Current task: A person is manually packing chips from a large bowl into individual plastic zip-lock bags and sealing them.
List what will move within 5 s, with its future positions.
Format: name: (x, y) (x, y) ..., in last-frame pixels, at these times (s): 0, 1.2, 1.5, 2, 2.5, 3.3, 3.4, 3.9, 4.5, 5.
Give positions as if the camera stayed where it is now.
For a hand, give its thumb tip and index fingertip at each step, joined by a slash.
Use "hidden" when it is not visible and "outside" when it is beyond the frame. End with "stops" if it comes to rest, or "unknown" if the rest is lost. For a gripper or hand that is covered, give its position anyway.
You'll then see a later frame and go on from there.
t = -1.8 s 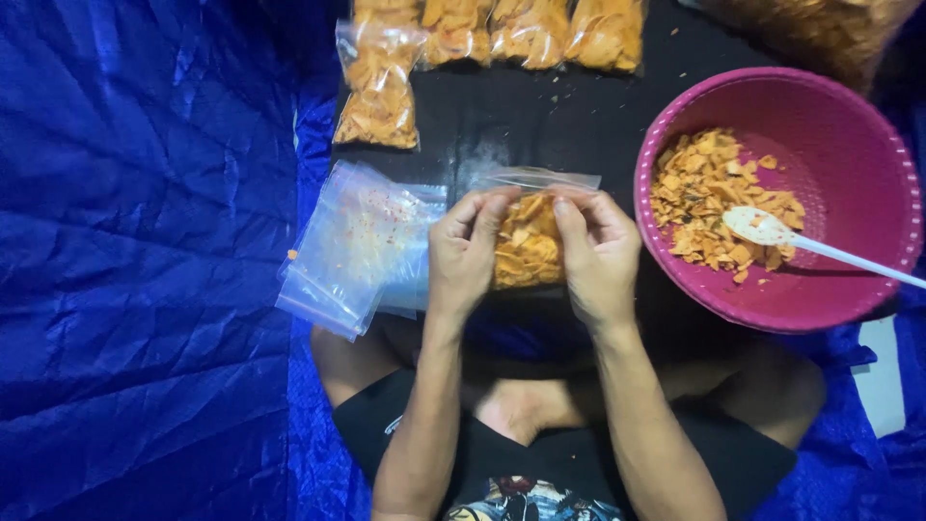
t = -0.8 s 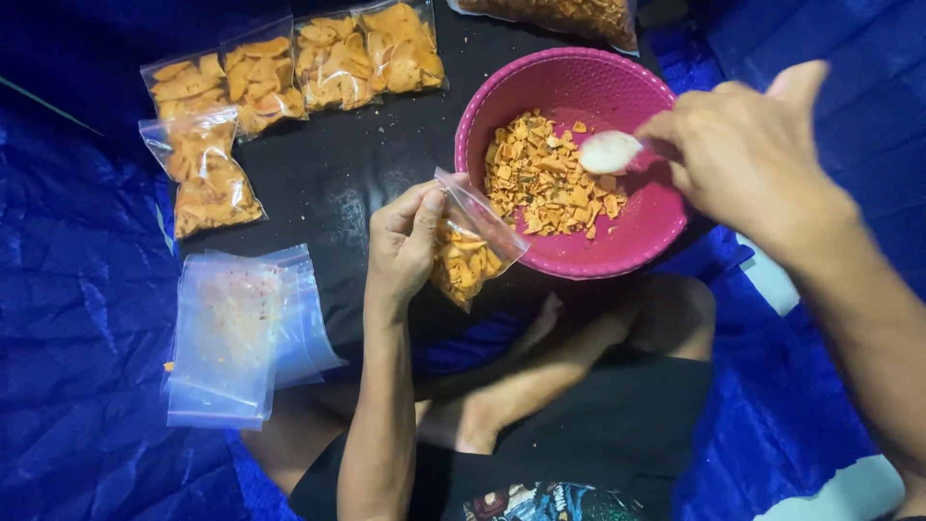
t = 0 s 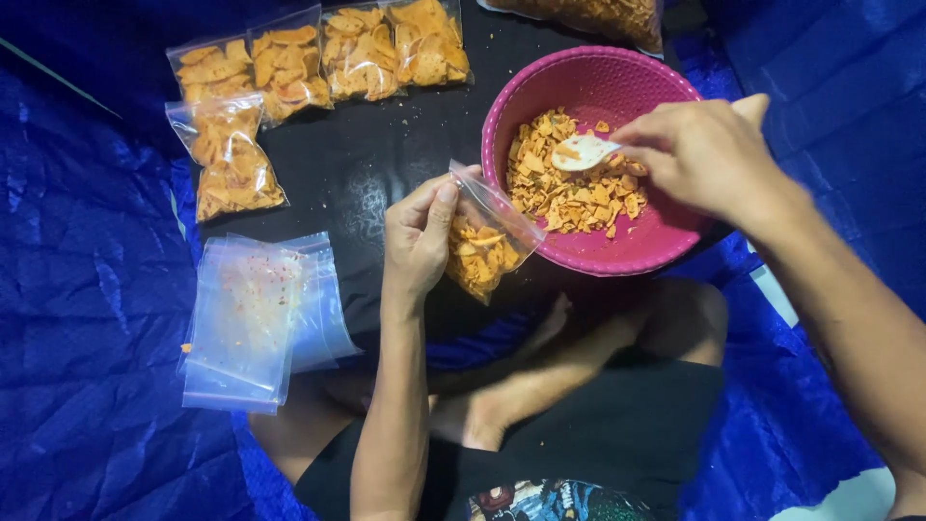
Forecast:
zip-lock bag of chips: (486, 242) (493, 239) (484, 238) (478, 267) (477, 272) (460, 271) (460, 270) (405, 239) (377, 222) (385, 221)
white plastic spoon: (622, 146) (608, 182) (574, 195) (604, 184) (578, 181) (619, 148) (663, 141) (625, 160) stops
left hand: (456, 189)/(475, 169) (550, 262)/(478, 165) (545, 266)/(449, 161) (473, 240)/(426, 181) (449, 249)/(386, 174) (429, 229)/(369, 166) (422, 223)/(356, 168) (354, 253)/(228, 195) (389, 264)/(374, 272) (377, 251)/(380, 253)
right hand: (627, 150)/(620, 140) (641, 195)/(607, 175) (599, 205)/(568, 189) (624, 199)/(599, 180) (601, 203)/(570, 180) (648, 182)/(618, 152) (676, 155)/(660, 135) (429, 298)/(416, 233) (398, 264)/(400, 218) (398, 240)/(401, 212)

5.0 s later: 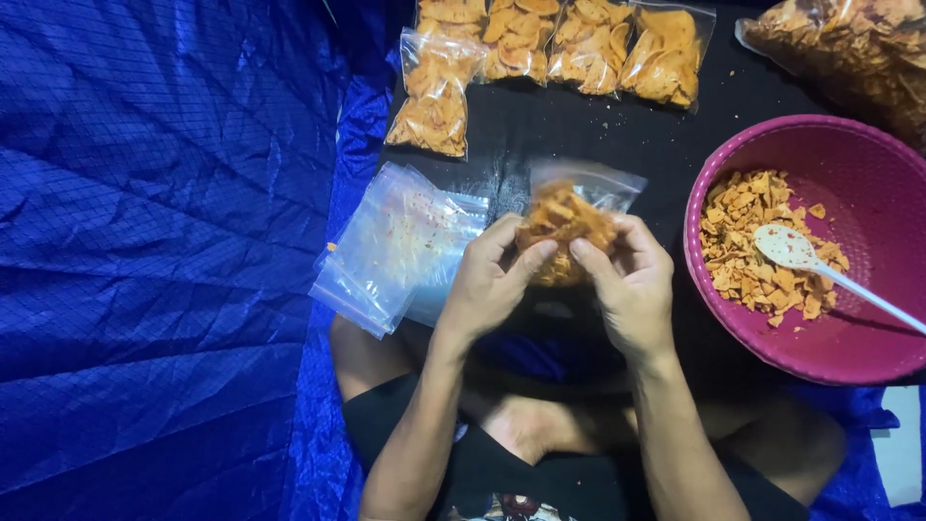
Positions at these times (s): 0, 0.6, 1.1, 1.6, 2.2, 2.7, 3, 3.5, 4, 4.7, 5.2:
zip-lock bag of chips: (570, 221) (562, 239) (562, 253) (557, 257) (554, 256) (553, 255) (549, 255) (558, 257) stops
left hand: (554, 247)/(550, 249) (542, 226)/(549, 231) (554, 227)/(561, 215) (553, 217)/(564, 207) (523, 203)/(527, 193) (517, 201)/(521, 202) (518, 203)/(521, 202) (525, 203)/(529, 204) (539, 205)/(539, 206) (552, 211)/(546, 206) (547, 209)/(546, 207)
right hand: (571, 245)/(585, 219) (573, 234)/(605, 191) (571, 231)/(584, 210) (578, 218)/(597, 195) (602, 200)/(595, 197) (612, 202)/(614, 200) (610, 201)/(611, 199) (615, 201)/(614, 201) (603, 204)/(600, 199) (597, 201)/(595, 199) (593, 203)/(591, 200)

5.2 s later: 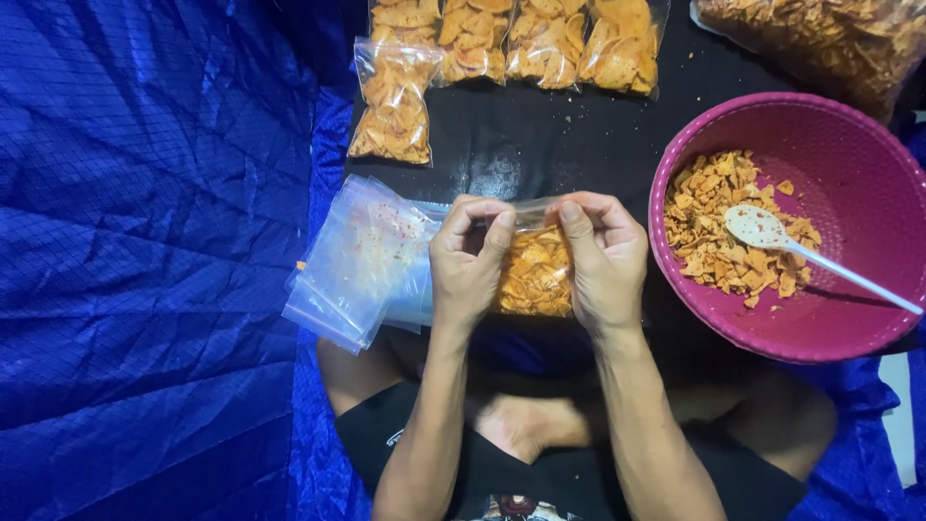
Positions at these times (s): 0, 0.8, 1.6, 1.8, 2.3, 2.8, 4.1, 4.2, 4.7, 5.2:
zip-lock bag of chips: (535, 260) (507, 226) (449, 88) stops
empty zip-lock bag with crumbs: (353, 262) (353, 262) (353, 262) (353, 262) (353, 262) (353, 262) (370, 207) (359, 214) (349, 244) (450, 196)
clean empty zip-lock bag: hidden hidden hidden hidden hidden hidden (370, 217) (359, 224) (329, 256) (245, 206)
left hand: (516, 213)/(516, 211) (448, 169)/(463, 157) (398, 112)/(358, 74) (400, 83)/(356, 40) (636, 174)/(641, 137) (472, 195)/(461, 152) (285, 286)/(288, 257) (271, 275)/(279, 253) (290, 222)/(304, 225) (171, 213)/(199, 208)
right hand: (564, 203)/(562, 199) (524, 211)/(533, 181) (466, 83)/(478, 35) (501, 104)/(512, 49) (895, 319)/outside outside (431, 151)/(433, 154) (404, 153)/(414, 157) (402, 171)/(413, 174) (542, 179)/(541, 180)

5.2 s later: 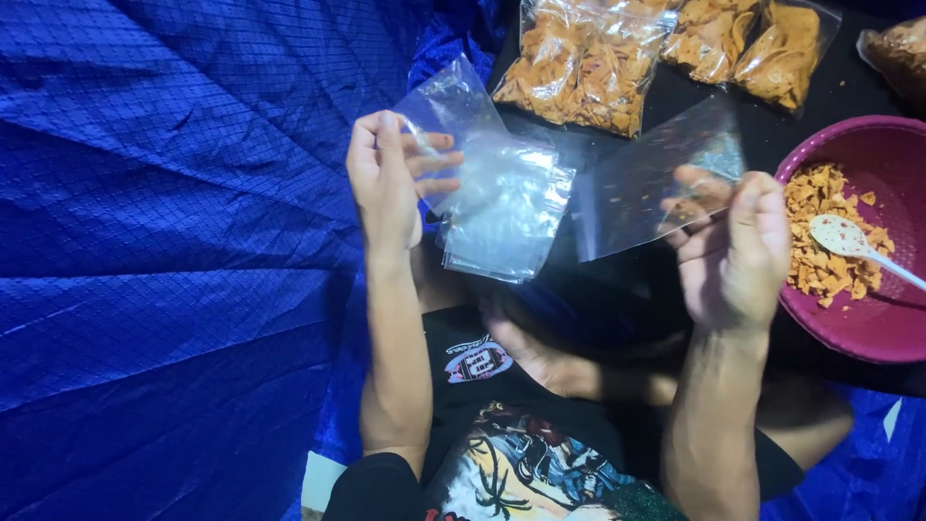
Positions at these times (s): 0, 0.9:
empty zip-lock bag with crumbs: (663, 181) (652, 216)
clean empty zip-lock bag: (446, 133) (516, 368)
left hand: (386, 120)/(399, 122) (522, 343)/(496, 313)
right hand: (755, 190)/(748, 190) (708, 222)/(695, 219)

